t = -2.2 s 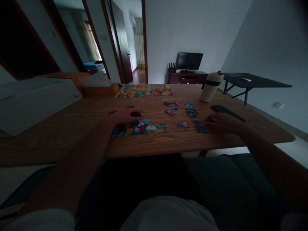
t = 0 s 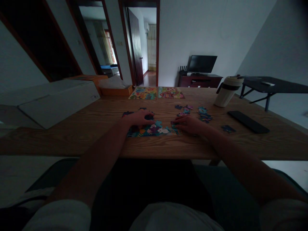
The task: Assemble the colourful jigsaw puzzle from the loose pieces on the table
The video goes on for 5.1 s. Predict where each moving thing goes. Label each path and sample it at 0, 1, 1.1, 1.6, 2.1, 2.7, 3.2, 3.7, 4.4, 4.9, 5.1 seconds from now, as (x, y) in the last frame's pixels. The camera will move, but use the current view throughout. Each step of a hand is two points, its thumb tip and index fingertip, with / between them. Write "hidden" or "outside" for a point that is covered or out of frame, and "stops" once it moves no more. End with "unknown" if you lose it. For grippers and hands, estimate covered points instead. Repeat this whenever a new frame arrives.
dark teal puzzle piece: (214, 134) (214, 134) (214, 134) (212, 134) (201, 122) (204, 101) (197, 111) (195, 113) (195, 113) hidden hidden
right hand: (175, 126)/(171, 125) (209, 117)/(206, 116) (213, 127)/(207, 125) (214, 139)/(211, 130) (202, 128)/(200, 120) (201, 102)/(206, 96) (193, 111)/(195, 109) (206, 116)/(206, 116) (205, 111)/(203, 109) (194, 113)/(192, 110) (182, 117)/(182, 116)

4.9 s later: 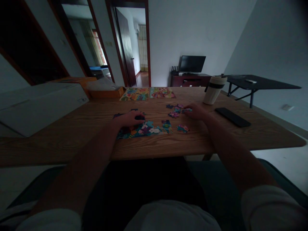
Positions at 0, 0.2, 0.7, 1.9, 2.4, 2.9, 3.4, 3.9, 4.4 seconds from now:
right hand: (184, 112)/(183, 109) (173, 117)/(174, 116) (174, 109)/(172, 111) (178, 108)/(179, 104) (186, 107)/(185, 106) (186, 106)/(184, 105) (190, 100)/(187, 97) (195, 110)/(194, 107) (196, 104)/(195, 100)

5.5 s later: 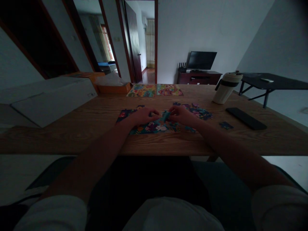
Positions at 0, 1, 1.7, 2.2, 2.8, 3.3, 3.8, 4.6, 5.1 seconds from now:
turquoise patterned puzzle piece: (165, 116) (165, 122) stops
left hand: (159, 118)/(159, 115) (163, 124)/(163, 121) (164, 123)/(165, 118) (162, 124)/(164, 122) (162, 124)/(164, 122) (161, 123)/(164, 122) (162, 123)/(163, 121) (162, 125)/(163, 122) (166, 130)/(172, 125)
right hand: (167, 118)/(168, 115) (170, 124)/(167, 121) (171, 127)/(167, 126) (170, 128)/(168, 124) (171, 118)/(169, 117) (173, 123)/(168, 123) (172, 121)/(166, 121) (169, 122)/(166, 121) (176, 122)/(168, 123)

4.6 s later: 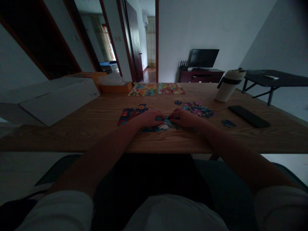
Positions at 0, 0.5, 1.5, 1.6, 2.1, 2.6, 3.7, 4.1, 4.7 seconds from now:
left hand: (164, 123)/(165, 121) (168, 129)/(174, 123) (157, 118)/(153, 110) (156, 118)/(153, 109) (164, 123)/(165, 117) (162, 122)/(164, 116) (157, 112)/(158, 108) (155, 110)/(156, 107) (155, 111)/(155, 108)
right hand: (171, 120)/(168, 120) (178, 121)/(170, 121) (227, 104)/(224, 103) (228, 107)/(226, 107) (218, 112)/(216, 110) (220, 111)/(218, 110) (203, 108)/(201, 103) (229, 125)/(225, 122) (191, 128)/(187, 122)

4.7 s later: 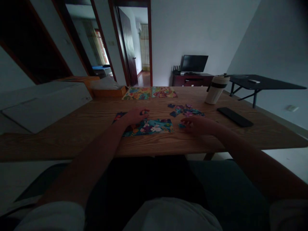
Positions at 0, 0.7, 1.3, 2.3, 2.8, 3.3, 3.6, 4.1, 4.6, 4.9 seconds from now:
dark blue puzzle piece: (215, 124) (215, 124) (215, 124) (215, 124) (215, 124) (215, 124) (213, 124) (184, 126) stops
teal, orange and pink puzzle piece: (184, 125) (160, 117) (159, 119) stops
left hand: (148, 114)/(149, 111) (155, 122)/(158, 117) (156, 123)/(158, 118) (158, 125)/(161, 118) (158, 127)/(161, 117) (155, 127)/(157, 118) (154, 127)/(156, 118) (154, 123)/(156, 119) (154, 117)/(152, 116) (151, 111)/(152, 110)
right hand: (184, 130)/(180, 125) (161, 119)/(158, 118) (163, 119)/(160, 118) (173, 102)/(172, 101) (199, 90)/(196, 88) (218, 122)/(216, 119) (214, 127)/(210, 123) (187, 129)/(182, 124) (181, 113)/(177, 110) (182, 112)/(182, 108)

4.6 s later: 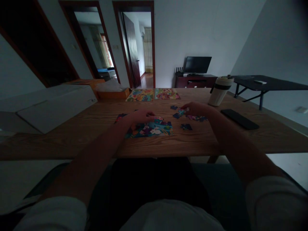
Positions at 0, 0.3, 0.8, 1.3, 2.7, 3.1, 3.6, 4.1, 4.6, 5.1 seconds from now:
magenta flower puzzle piece: (191, 114) (191, 113) (190, 112) (169, 112) (159, 116) stops
left hand: (157, 118)/(155, 118) (154, 112)/(156, 111) (152, 114)/(153, 113) (157, 117)/(157, 116) (156, 119)/(161, 118) (157, 119)/(160, 118) (159, 122)/(161, 119) (160, 122)/(160, 118) (162, 122)/(163, 116) (158, 115)/(160, 115)
right hand: (184, 114)/(180, 111) (186, 114)/(185, 110) (189, 118)/(191, 115) (168, 111)/(170, 110) unknown

